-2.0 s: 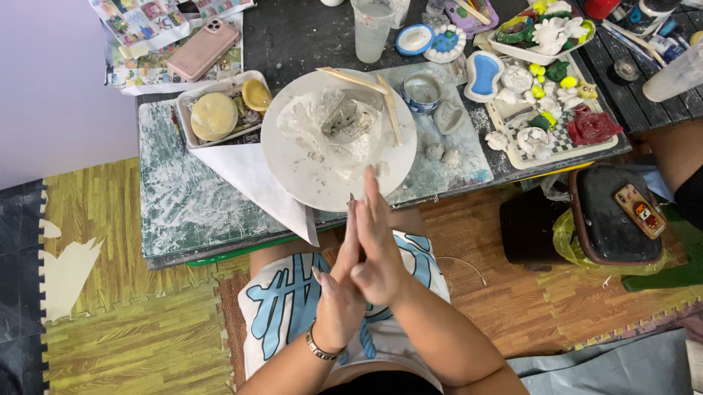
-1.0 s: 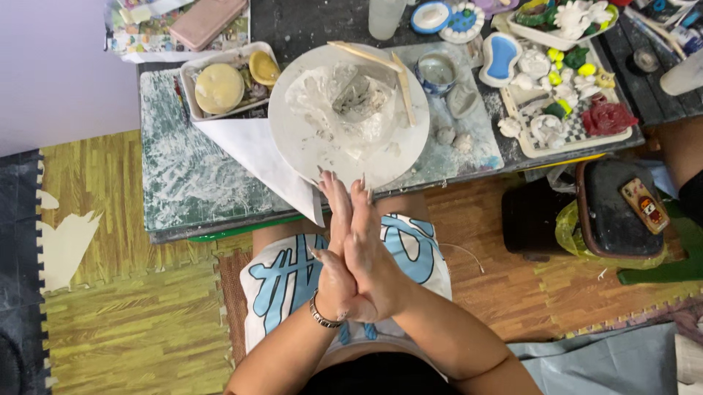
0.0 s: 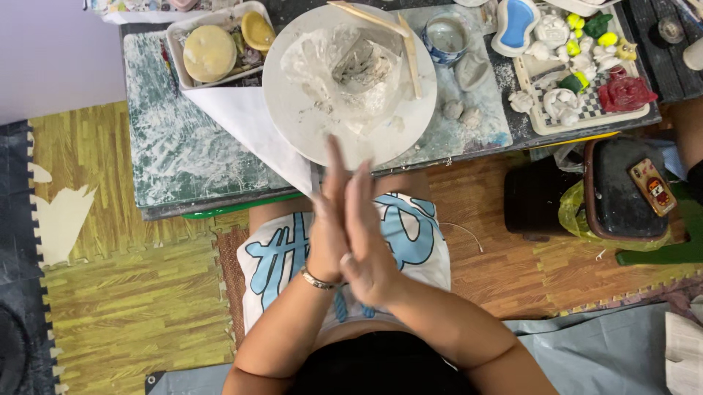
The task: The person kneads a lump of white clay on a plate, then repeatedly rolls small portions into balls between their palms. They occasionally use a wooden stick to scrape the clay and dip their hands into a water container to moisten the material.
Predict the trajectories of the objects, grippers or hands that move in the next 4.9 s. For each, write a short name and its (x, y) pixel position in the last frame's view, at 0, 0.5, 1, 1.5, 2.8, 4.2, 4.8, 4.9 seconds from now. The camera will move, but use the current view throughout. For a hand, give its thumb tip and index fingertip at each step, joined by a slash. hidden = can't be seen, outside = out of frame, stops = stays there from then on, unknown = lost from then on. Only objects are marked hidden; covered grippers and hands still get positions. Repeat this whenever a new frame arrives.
left hand: (312, 192)/(329, 139) (315, 198)/(336, 143) (327, 257)/(342, 166) (294, 247)/(327, 153) (348, 225)/(368, 224) (352, 225)/(361, 223) (351, 218)/(360, 225) (346, 214)/(357, 226)
right hand: (346, 261)/(358, 183) (362, 240)/(411, 159) (381, 238)/(392, 156) (333, 305)/(375, 179) (351, 243)/(345, 205) (351, 231)/(342, 198) (353, 232)/(339, 205) (349, 234)/(337, 202)

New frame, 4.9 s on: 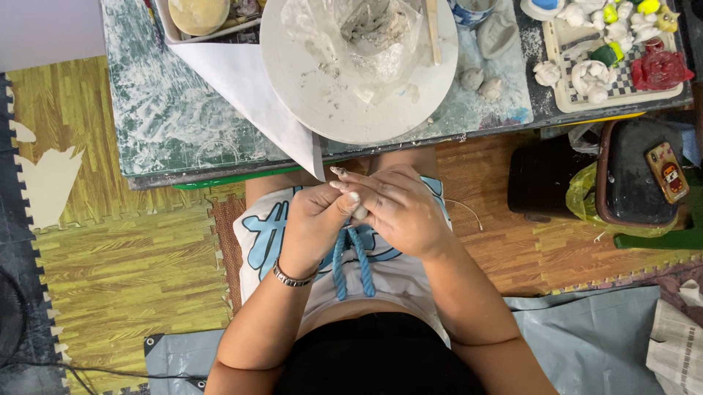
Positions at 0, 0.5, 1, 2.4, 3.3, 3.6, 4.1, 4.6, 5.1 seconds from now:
small lump of white clay: (359, 212) (371, 211) (377, 219) (366, 201) (377, 220) (374, 217) (373, 220) (370, 216) (366, 212)
left hand: (350, 193)/(362, 205) (360, 209)/(372, 202) (364, 234)/(375, 220) (354, 202)/(371, 202) (360, 211)/(374, 218) (359, 213)/(374, 208) (363, 218)/(365, 210) (374, 221)/(377, 213) (353, 196)/(371, 202)
right hand: (353, 215)/(343, 179) (358, 232)/(352, 191) (367, 251)/(356, 192) (354, 222)/(362, 187) (366, 245)/(367, 203) (366, 236)/(367, 189) (365, 229)/(360, 204) (366, 222)/(357, 196) (357, 228)/(357, 188)

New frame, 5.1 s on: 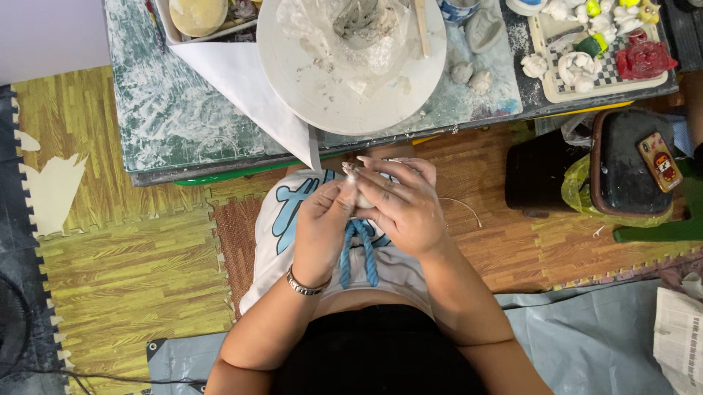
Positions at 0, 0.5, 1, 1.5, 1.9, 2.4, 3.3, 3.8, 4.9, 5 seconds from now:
small lump of white clay: (361, 200) (370, 201) (338, 230) hidden hidden hidden hidden hidden (370, 214) (370, 211)
left hand: (349, 185)/(366, 192) (357, 194)/(363, 203) (302, 176)/(310, 127) (332, 255)/(332, 156) (324, 228)/(326, 128) (380, 267)/(376, 165) (359, 245)/(349, 137) (353, 264)/(351, 161) (362, 205)/(386, 194) (361, 206)/(382, 199)
right hand: (354, 214)/(352, 175) (358, 216)/(355, 174) (336, 245)/(322, 192) (364, 278)/(353, 195) (360, 296)/(372, 180) (361, 252)/(425, 133) (366, 312)/(415, 180) (394, 220)/(425, 132) (371, 237)/(375, 178) (367, 241)/(369, 185)

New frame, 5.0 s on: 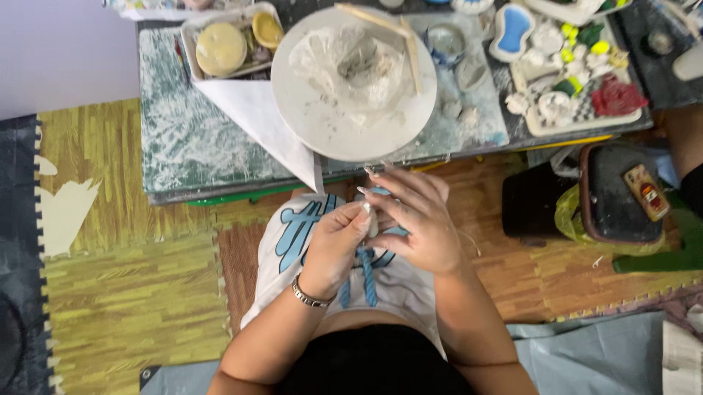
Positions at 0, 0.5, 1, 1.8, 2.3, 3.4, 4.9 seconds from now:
small lump of white clay: (371, 223) (377, 228) (374, 234) (376, 229) (381, 236) (446, 34) hidden
left hand: (363, 217)/(383, 212) (372, 225)/(384, 229) (369, 227)/(380, 230) (365, 229)/(379, 229) (369, 230)/(379, 232) (351, 178)/(359, 168) (350, 188)/(361, 175)
right hand: (368, 249)/(370, 197) (368, 245)/(369, 203) (362, 251)/(365, 210) (384, 251)/(371, 211) (369, 260)/(369, 214) (442, 47)/(448, 21) outside

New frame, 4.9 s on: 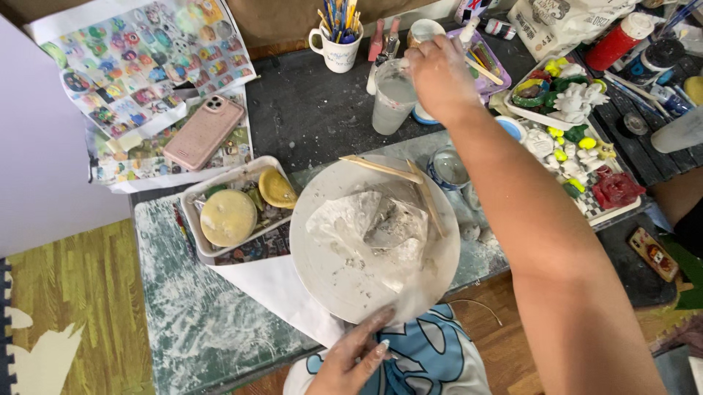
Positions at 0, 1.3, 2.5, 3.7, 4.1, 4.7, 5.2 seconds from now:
left hand: (384, 347)/(387, 315) outside outside outside outside outside outside
right hand: (409, 73)/(410, 59) outside outside/(540, 364) outside outside outside outside

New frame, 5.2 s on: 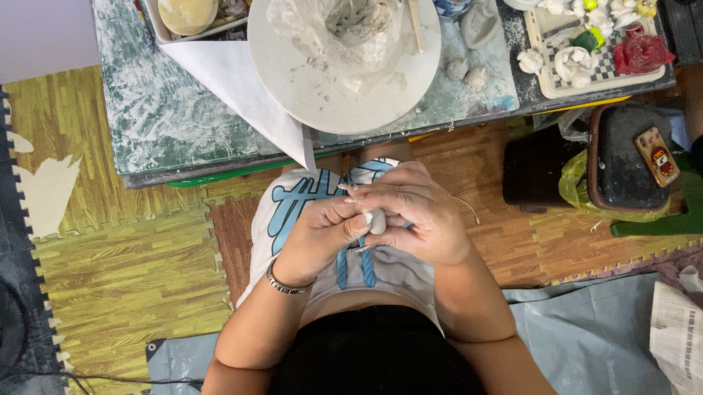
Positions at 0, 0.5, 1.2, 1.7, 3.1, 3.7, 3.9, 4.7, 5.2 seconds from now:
small lump of white clay: (377, 222) (392, 222) (379, 217) (376, 211) (371, 206) (363, 206) (365, 210) (369, 211) (372, 212)
left hand: (364, 220)/(380, 222) (378, 221)/(398, 218) (372, 221)/(382, 218) (367, 212)/(380, 219) (359, 202)/(376, 203) (351, 197)/(362, 204) (350, 192)/(365, 199) (370, 214)/(383, 214) (331, 186)/(365, 176)
right hand: (364, 246)/(359, 199) (378, 264)/(370, 193) (368, 242)/(363, 194) (369, 238)/(374, 203) (369, 235)/(366, 193) (355, 247)/(357, 186) (351, 233)/(360, 186) (353, 220)/(365, 199) (353, 234)/(355, 190)

